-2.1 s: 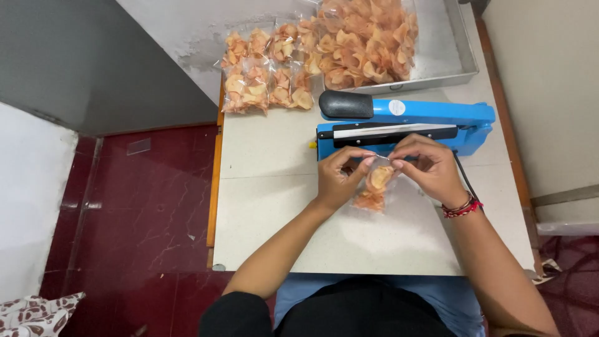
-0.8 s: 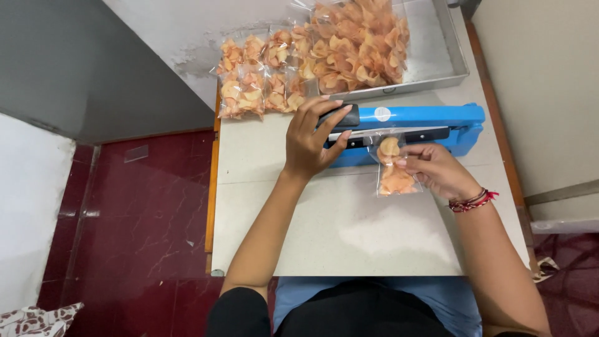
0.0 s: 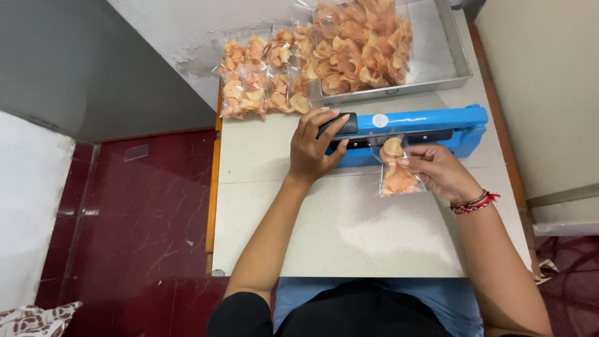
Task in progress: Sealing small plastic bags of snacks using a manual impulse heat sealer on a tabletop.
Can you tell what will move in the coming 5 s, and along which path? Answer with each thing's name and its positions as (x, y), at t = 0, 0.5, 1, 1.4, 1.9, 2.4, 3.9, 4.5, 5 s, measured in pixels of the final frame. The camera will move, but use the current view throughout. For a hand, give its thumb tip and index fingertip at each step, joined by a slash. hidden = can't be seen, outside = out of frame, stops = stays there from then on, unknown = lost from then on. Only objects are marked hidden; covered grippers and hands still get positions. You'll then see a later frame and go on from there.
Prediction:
small clear bag of chips: (398, 167) (398, 167) (398, 166) (399, 165) (399, 165) (398, 165) (384, 176) (377, 183) (373, 179)
left hand: (348, 137)/(349, 115) (349, 142)/(346, 115) (348, 141)/(347, 117) (348, 139)/(346, 118) (347, 140)/(347, 118) (346, 139)/(347, 118) (360, 168)/(355, 150) (373, 170)/(379, 162) (374, 164)/(377, 159)
right hand: (395, 162)/(390, 154) (397, 160)/(391, 155) (400, 160)/(393, 156) (399, 160)/(393, 155) (399, 160)/(394, 156) (400, 160)/(393, 156) (382, 186)/(379, 171) (381, 198)/(373, 177) (379, 197)/(370, 175)

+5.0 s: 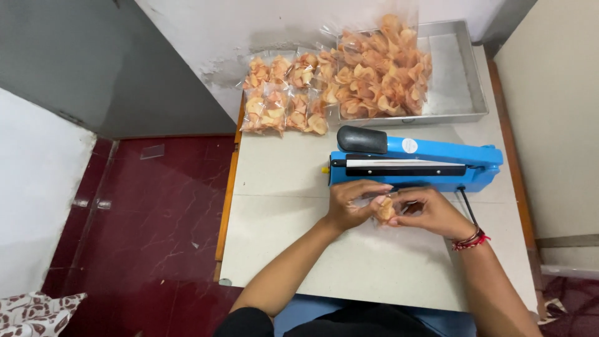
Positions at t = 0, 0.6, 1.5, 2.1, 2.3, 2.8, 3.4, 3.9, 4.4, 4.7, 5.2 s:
small clear bag of chips: (384, 208) (384, 207) (392, 202) (276, 119) (282, 101) (288, 102) (294, 104) (298, 105) stops
left hand: (387, 194)/(389, 190) (387, 191)/(385, 191) (403, 222)/(386, 193) (291, 131)/(253, 105) (296, 109)/(271, 94) (298, 105)/(281, 95) (296, 106)/(288, 92) (296, 105)/(280, 86) (316, 145)/(311, 130) (321, 170)/(318, 153) (314, 174)/(316, 157)
right hand: (388, 224)/(380, 202) (389, 222)/(383, 201) (400, 215)/(403, 195) (395, 215)/(388, 202) (395, 217)/(385, 204) (391, 224)/(381, 209) (387, 226)/(377, 212) (387, 225)/(378, 212) (463, 151)/(456, 154) (448, 57)/(444, 47) (439, 47)/(436, 50)

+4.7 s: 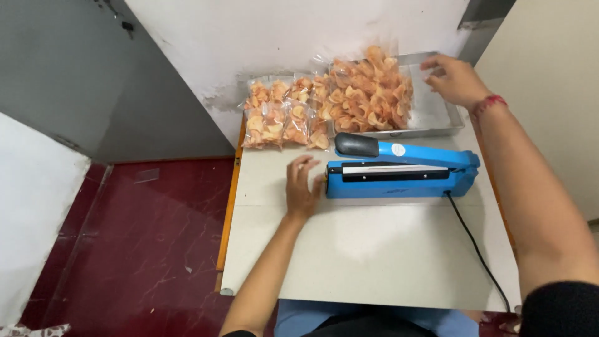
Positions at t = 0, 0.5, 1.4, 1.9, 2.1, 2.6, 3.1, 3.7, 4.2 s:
small clear bag of chips: hidden (409, 88) (427, 141) (392, 202) (390, 204) (394, 206) (393, 209) (396, 215) (392, 211)
left hand: (321, 175)/(318, 161) (315, 177)/(316, 163) (396, 216)/(369, 181) (408, 221)/(400, 200) (406, 222)/(398, 206) (406, 221)/(394, 214) (405, 223)/(388, 219) (403, 231)/(387, 226) (403, 225)/(392, 213)
right hand: (426, 77)/(422, 69) (418, 70)/(415, 73) (462, 116)/(467, 128) (414, 201)/(421, 204) (403, 200)/(405, 190) (406, 198)/(404, 188) (403, 200)/(402, 197) (402, 204)/(403, 209) (406, 204)/(399, 190)

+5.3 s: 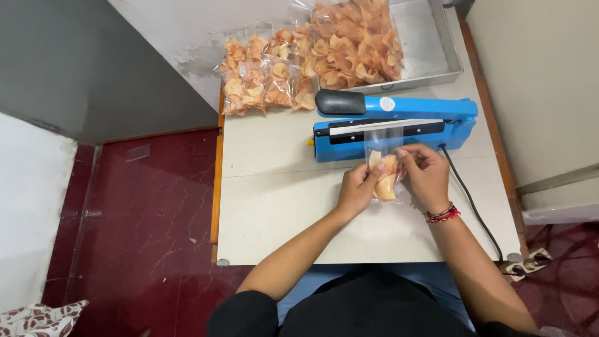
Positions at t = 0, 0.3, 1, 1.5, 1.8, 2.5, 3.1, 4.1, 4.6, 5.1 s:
small clear bag of chips: (385, 170) (383, 163) (385, 156) stops
left hand: (383, 164)/(381, 180) (381, 154)/(382, 169) (383, 146)/(385, 159) (386, 144)/(387, 162) (373, 152)/(374, 157) (344, 145)/(338, 122) (354, 151)/(341, 123) stops
right hand: (400, 152)/(398, 150) (419, 147)/(418, 147) (421, 126)/(413, 104) (418, 128)/(409, 107) (419, 128)/(410, 107) (420, 129)/(410, 109) (418, 129)/(410, 108) (561, 295)/(554, 315) unknown

